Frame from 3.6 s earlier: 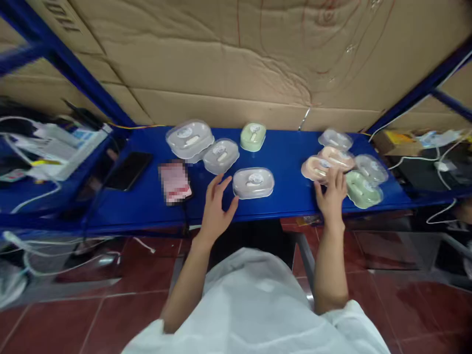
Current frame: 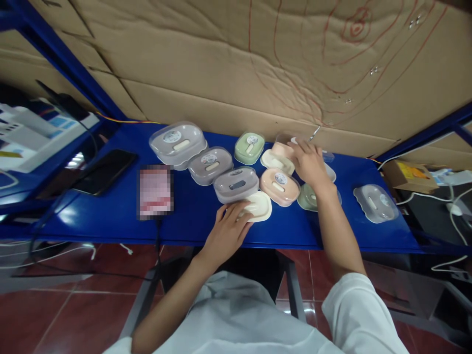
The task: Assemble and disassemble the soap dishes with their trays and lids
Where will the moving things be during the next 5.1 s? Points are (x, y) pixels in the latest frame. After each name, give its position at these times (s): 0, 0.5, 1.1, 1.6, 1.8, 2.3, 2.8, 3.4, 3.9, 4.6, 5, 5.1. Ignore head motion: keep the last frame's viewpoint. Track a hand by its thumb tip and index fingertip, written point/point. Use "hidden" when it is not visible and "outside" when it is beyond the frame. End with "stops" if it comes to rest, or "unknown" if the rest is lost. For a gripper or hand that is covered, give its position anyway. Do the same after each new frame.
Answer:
peach slotted soap tray: (280, 187) (280, 187) (278, 169) (274, 180) stops
green slotted soap tray: (308, 198) (308, 198) (308, 198) (308, 198) (308, 198) (308, 198) (310, 195) (318, 166) (313, 151) stops
clear soap dish lid: (315, 193) (315, 193) (315, 193) (315, 193) (315, 193) (323, 168) (337, 160) (337, 160) (337, 160) (337, 160) hidden hidden
grey slotted soap tray: (375, 204) (375, 204) (375, 204) (375, 204) (375, 204) (375, 204) (375, 204) (375, 204) (364, 202) (340, 192) (318, 165) (313, 161)
clear soap dish lid: (376, 201) (376, 201) (376, 201) (376, 201) (376, 201) (376, 201) (376, 201) (376, 201) (365, 199) (352, 183) stops
right hand: (291, 156)/(285, 150) (288, 174)/(281, 172) (298, 171)/(288, 163) unknown

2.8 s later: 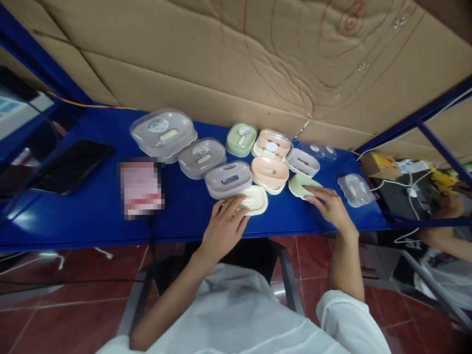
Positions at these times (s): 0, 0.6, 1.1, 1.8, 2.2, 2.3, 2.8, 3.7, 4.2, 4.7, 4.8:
green slotted soap tray: (305, 185) (312, 157) (306, 143) stops
grey slotted soap tray: (356, 191) (356, 191) (347, 190) (327, 182) (309, 157) (306, 153) (312, 154) stops
clear soap dish lid: (357, 188) (357, 188) (348, 187) (338, 174) stops
clear soap dish lid: (242, 137) (242, 137) (242, 137) (242, 137) (242, 137) (242, 137) (236, 139) (237, 123) stops
clear soap dish lid: (201, 155) (201, 155) (201, 155) (201, 155) (201, 155) (201, 155) (201, 155) (201, 155) (199, 156) (234, 125) (237, 123)
right hand: (307, 199)/(302, 191) (315, 171)/(311, 162) (346, 189)/(345, 180) (325, 190)/(327, 183) (317, 170)/(314, 161) (304, 157)/(297, 147) (243, 150)/(228, 130) (243, 161)/(237, 151) (216, 156)/(202, 146) (220, 142)/(206, 142) (219, 154)/(202, 156)

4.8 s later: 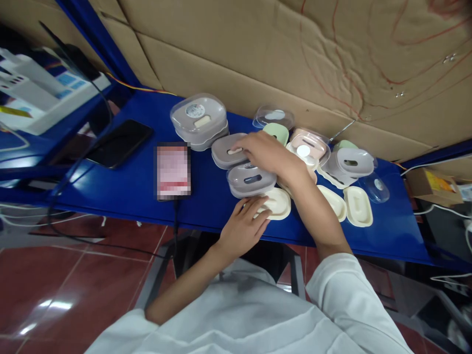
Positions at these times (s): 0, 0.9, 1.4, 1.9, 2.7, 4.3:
grey slotted soap tray: (231, 151) (266, 126) (286, 129) stops
grey slotted soap tray: (199, 121) (230, 120) (235, 129) (230, 122) (222, 115) (237, 123)
clear soap dish lid: (198, 115) (229, 114) (232, 124) (209, 119) (193, 115) (201, 119)
left hand: (268, 219)/(272, 215) (229, 135)/(228, 104) (232, 147)/(231, 106) (231, 142)/(225, 94) (204, 130)/(198, 106) (211, 136)/(205, 109)
right hand: (249, 149)/(232, 148) (255, 133)/(249, 107) (239, 143)/(231, 113) (231, 138)/(228, 123) (241, 137)/(231, 127) (237, 137)/(232, 126)

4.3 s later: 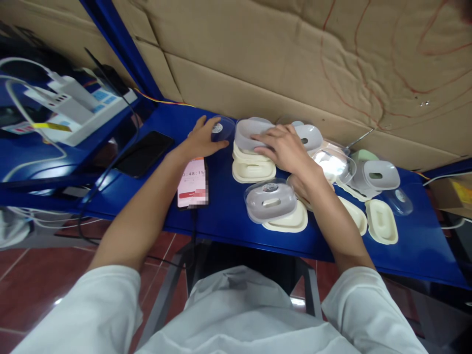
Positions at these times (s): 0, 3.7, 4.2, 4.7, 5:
cream soap dish base: (285, 218) hidden hidden (269, 226) (268, 231)
grey slotted soap tray: (255, 134) (295, 125) stops

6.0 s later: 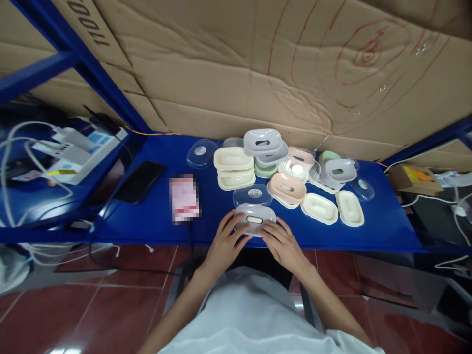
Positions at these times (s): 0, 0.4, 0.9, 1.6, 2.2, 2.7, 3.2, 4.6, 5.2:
grey slotted soap tray: (254, 218) (249, 219) (249, 219) (355, 211) (384, 219) stops
clear soap dish lid: (252, 196) (248, 202) (249, 216) (355, 208) (384, 217) stops
peach slotted soap tray: (287, 188) (287, 188) (287, 188) (287, 188) (287, 188) (281, 199) (262, 215) stops
clear soap dish lid: (296, 170) (296, 170) (296, 170) (296, 170) (296, 170) (296, 170) (296, 170) (258, 209) (261, 212)
cream soap dish base: (288, 203) (288, 203) (288, 203) (288, 203) (288, 200) (264, 213) (263, 225) hidden hidden
left hand: (248, 235)/(251, 227) (246, 235)/(244, 227) (245, 234)/(239, 212) (265, 239)/(268, 214) (283, 220)/(290, 204) (270, 229)/(271, 221) (251, 229)/(259, 222) (253, 230)/(254, 208) (251, 228)/(251, 213)
right hand: (268, 241)/(256, 234) (259, 214)/(254, 199) (264, 232)/(248, 224) (342, 229)/(369, 214) (332, 214)/(341, 199) (290, 215)/(287, 207) (275, 235)/(266, 227) (263, 225)/(259, 202) (262, 232)/(256, 215)

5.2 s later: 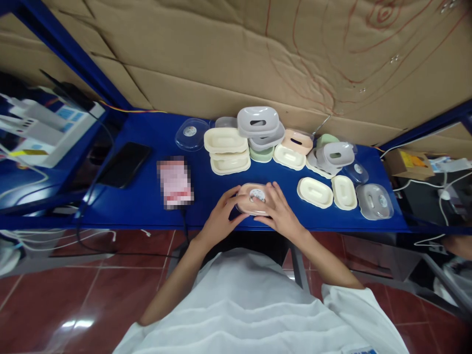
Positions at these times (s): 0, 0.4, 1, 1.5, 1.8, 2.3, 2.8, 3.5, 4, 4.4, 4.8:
peach slotted soap tray: (255, 200) (328, 185) (362, 183) (383, 181) stops
clear soap dish lid: (256, 197) (329, 182) (363, 180) (385, 179) stops
clear soap dish lid: hidden hidden hidden hidden hidden hidden hidden (309, 135) (253, 195) (253, 196) (253, 199)
cream soap dish base: (315, 192) (315, 192) (318, 192) (252, 198) (253, 200) (255, 207) hidden hidden hidden hidden hidden
grey slotted soap tray: (339, 153) (339, 153) (339, 153) (339, 153) (336, 155) (253, 197) (253, 197) (252, 197) (253, 198) (253, 199) (253, 202)
cream soap dish base: (344, 192) (344, 192) (344, 192) (308, 193) (292, 191) stops
left hand: (246, 213)/(246, 197) (245, 213)/(247, 194) (303, 214)/(314, 204) (244, 213)/(248, 205) (247, 213)/(249, 206) (244, 216)/(249, 199) (245, 213)/(248, 202) (243, 212)/(247, 201) (244, 213)/(242, 189) stops
right hand: (257, 217)/(251, 200) (324, 198)/(344, 177) unknown

